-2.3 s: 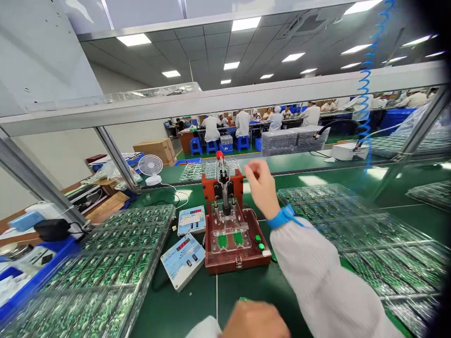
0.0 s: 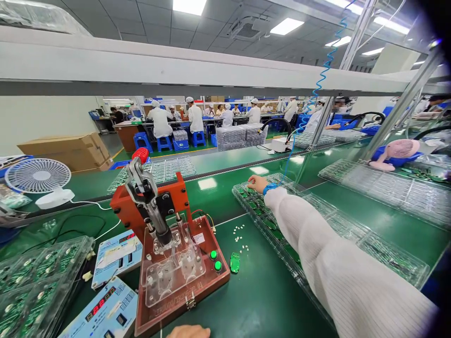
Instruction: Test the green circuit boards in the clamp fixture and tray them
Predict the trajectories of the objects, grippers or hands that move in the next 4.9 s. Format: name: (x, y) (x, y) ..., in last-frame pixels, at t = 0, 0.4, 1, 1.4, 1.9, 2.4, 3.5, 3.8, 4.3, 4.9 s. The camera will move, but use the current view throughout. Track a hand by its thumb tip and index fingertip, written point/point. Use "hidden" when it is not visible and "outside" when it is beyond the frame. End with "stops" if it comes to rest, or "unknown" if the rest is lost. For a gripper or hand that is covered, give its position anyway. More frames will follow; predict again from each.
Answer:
green circuit board: (235, 264) (235, 264) (235, 264) (237, 262) (235, 263) (190, 265) (187, 268) (188, 270) (184, 273) (184, 273)
green circuit board: hidden outside outside outside outside outside (166, 279) (166, 279) (162, 284) (162, 284)
right hand: (247, 186)/(249, 183) (246, 176)/(249, 180) (236, 288)/(233, 277) (233, 274)/(231, 253) (233, 269)/(231, 259) (188, 275)/(184, 267) (189, 277)/(183, 274) (190, 276)/(186, 278) (205, 243)/(202, 250) (125, 123)/(130, 147)

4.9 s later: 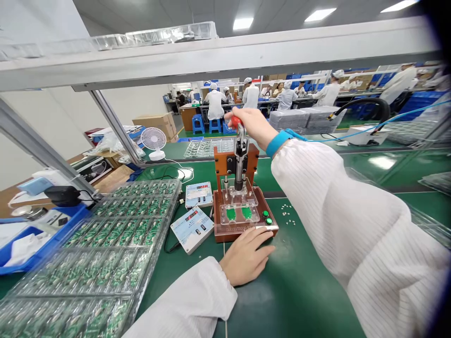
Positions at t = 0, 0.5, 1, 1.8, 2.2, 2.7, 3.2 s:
red-handled clamp lever: (235, 121) (248, 156) (244, 169) (245, 167) stops
left hand: (266, 256)/(275, 249) (268, 255)/(274, 252) (269, 256)/(274, 253) (242, 243)/(252, 240) (206, 227)/(203, 199) (204, 234)/(203, 199) (198, 233)/(197, 198)
right hand: (233, 97)/(227, 116) (254, 159)/(234, 143) (248, 190)/(235, 182) (251, 191)/(243, 179) stops

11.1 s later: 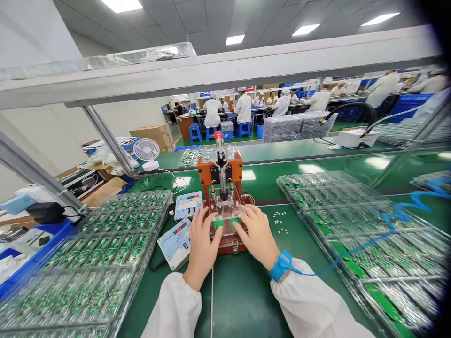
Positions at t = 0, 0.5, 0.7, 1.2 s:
green circuit board: (235, 223) (244, 241) (252, 257) (320, 192)
green circuit board: (218, 225) (235, 244) (250, 260) (317, 194)
left hand: (217, 226)/(216, 216) (230, 246)/(221, 240) (229, 251)/(225, 235) (243, 263)/(250, 255)
right hand: (234, 221)/(231, 216) (238, 238)/(237, 233) (248, 261)/(245, 254) (312, 189)/(313, 188)

